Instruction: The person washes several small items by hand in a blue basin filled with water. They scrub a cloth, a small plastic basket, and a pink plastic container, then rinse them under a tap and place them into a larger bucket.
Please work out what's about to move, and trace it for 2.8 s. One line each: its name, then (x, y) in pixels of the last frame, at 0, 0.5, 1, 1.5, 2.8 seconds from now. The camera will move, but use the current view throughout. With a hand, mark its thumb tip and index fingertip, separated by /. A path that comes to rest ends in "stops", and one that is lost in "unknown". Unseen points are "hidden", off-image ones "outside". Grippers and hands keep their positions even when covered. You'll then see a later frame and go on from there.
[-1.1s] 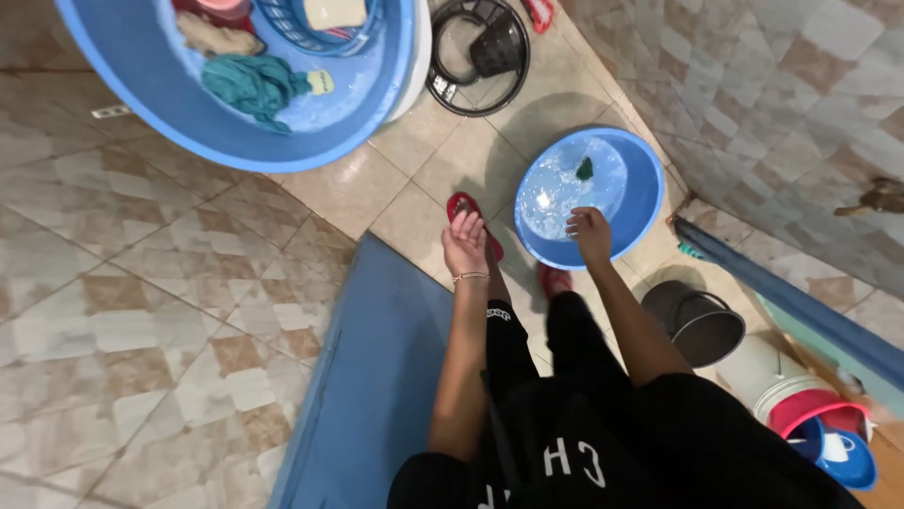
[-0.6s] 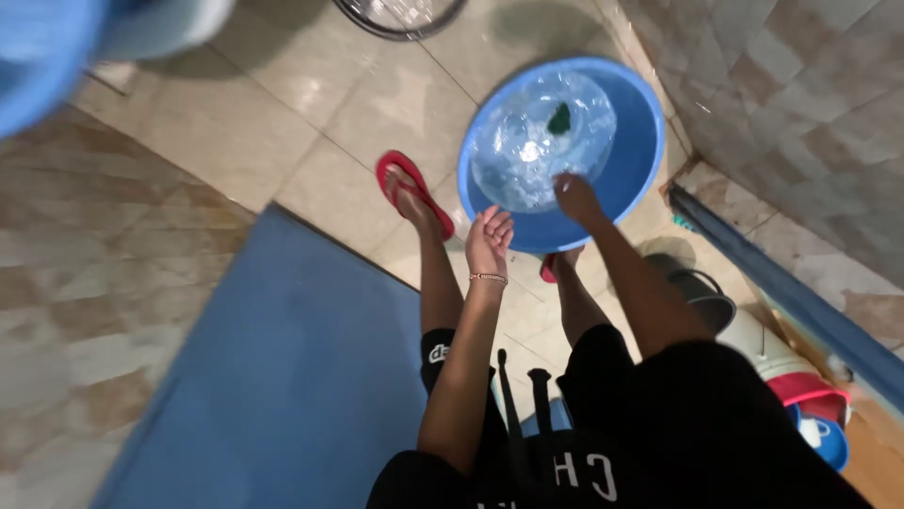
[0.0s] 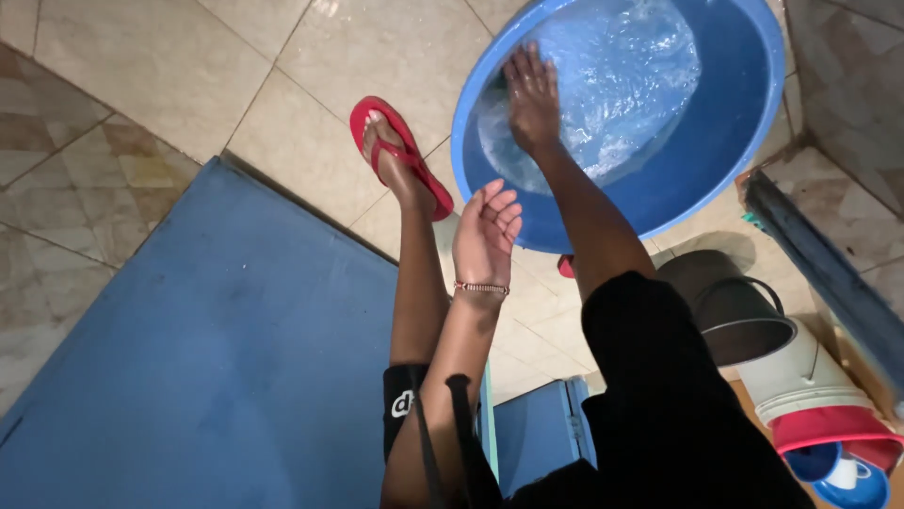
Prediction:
small black plastic basket: hidden hidden hidden (632, 70) (582, 108)
left hand: (475, 196)/(497, 187) (457, 174)/(480, 163) (426, 154)/(445, 143) (458, 187)/(473, 179) (453, 197)/(465, 183)
right hand: (522, 95)/(512, 63) (540, 31)/(531, 7) outside (596, 112)/(613, 86) (683, 72)/(655, 77)

